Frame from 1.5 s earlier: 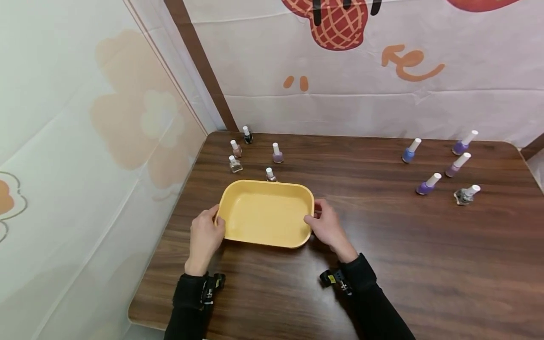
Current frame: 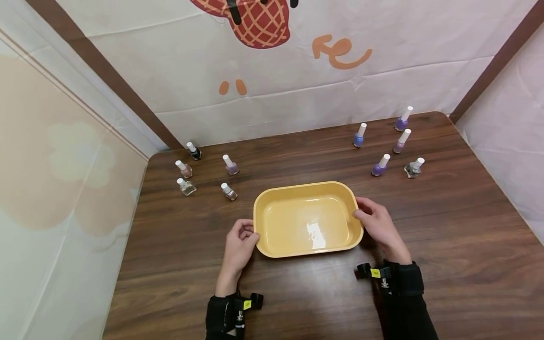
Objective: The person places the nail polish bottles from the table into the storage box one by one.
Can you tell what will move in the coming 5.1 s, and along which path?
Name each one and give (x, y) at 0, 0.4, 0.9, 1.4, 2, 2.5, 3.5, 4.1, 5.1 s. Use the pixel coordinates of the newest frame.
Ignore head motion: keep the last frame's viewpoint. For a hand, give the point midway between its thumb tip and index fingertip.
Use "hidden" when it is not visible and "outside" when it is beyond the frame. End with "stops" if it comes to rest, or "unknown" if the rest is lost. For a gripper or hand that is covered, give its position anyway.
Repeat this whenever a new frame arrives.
right hand: (341, 205) (340, 204) (356, 193) (372, 172) (371, 164) (370, 163) (372, 163) (374, 161) (371, 157)

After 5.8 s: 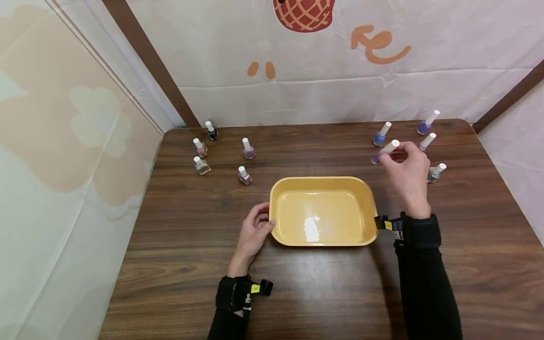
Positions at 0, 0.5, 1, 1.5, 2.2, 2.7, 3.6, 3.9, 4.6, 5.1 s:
purple nail polish bottle: (384, 152) (343, 159) (317, 170) (304, 177) (290, 186) (286, 190) (282, 194) stops
right hand: (375, 151) (332, 160) (305, 172) (290, 180) (276, 190) (274, 193) (271, 197) stops

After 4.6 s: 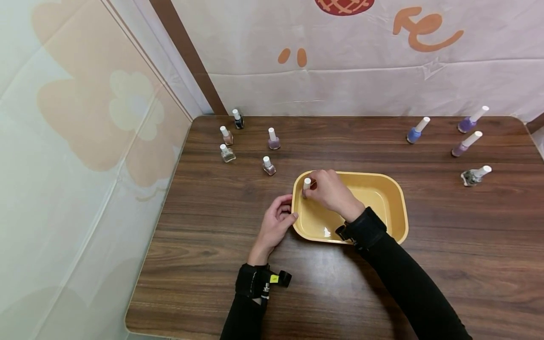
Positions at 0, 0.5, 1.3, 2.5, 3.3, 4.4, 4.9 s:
right hand: (296, 191) (295, 191) (310, 183) (404, 158) (481, 164) (466, 172) (465, 172)

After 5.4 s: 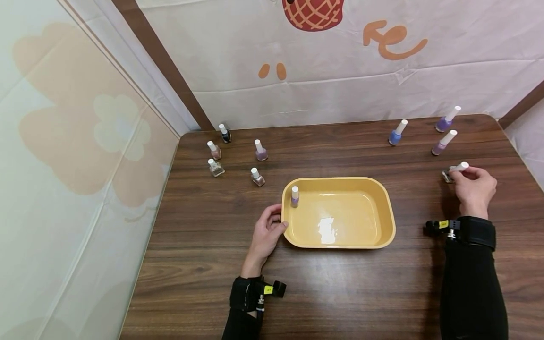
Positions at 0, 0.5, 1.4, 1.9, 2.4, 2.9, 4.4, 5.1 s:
gray glitter nail polish bottle: (455, 173) (454, 173) (456, 170) (454, 162) (444, 155) (428, 153) (379, 162) (360, 166)
right hand: (443, 170) (443, 169) (446, 166) (445, 158) (435, 152) (419, 149) (370, 159) (351, 164)

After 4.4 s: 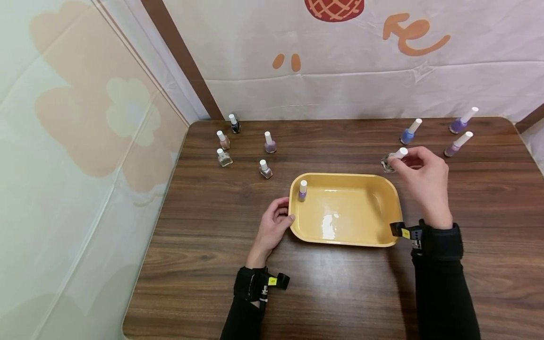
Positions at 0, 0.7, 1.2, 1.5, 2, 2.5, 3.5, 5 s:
gray glitter nail polish bottle: (394, 161) (373, 164) (358, 168) (350, 171) (339, 175) (332, 180) (326, 186) (321, 191)
right hand: (384, 157) (364, 161) (348, 167) (339, 169) (329, 175) (322, 180) (315, 185) (312, 189)

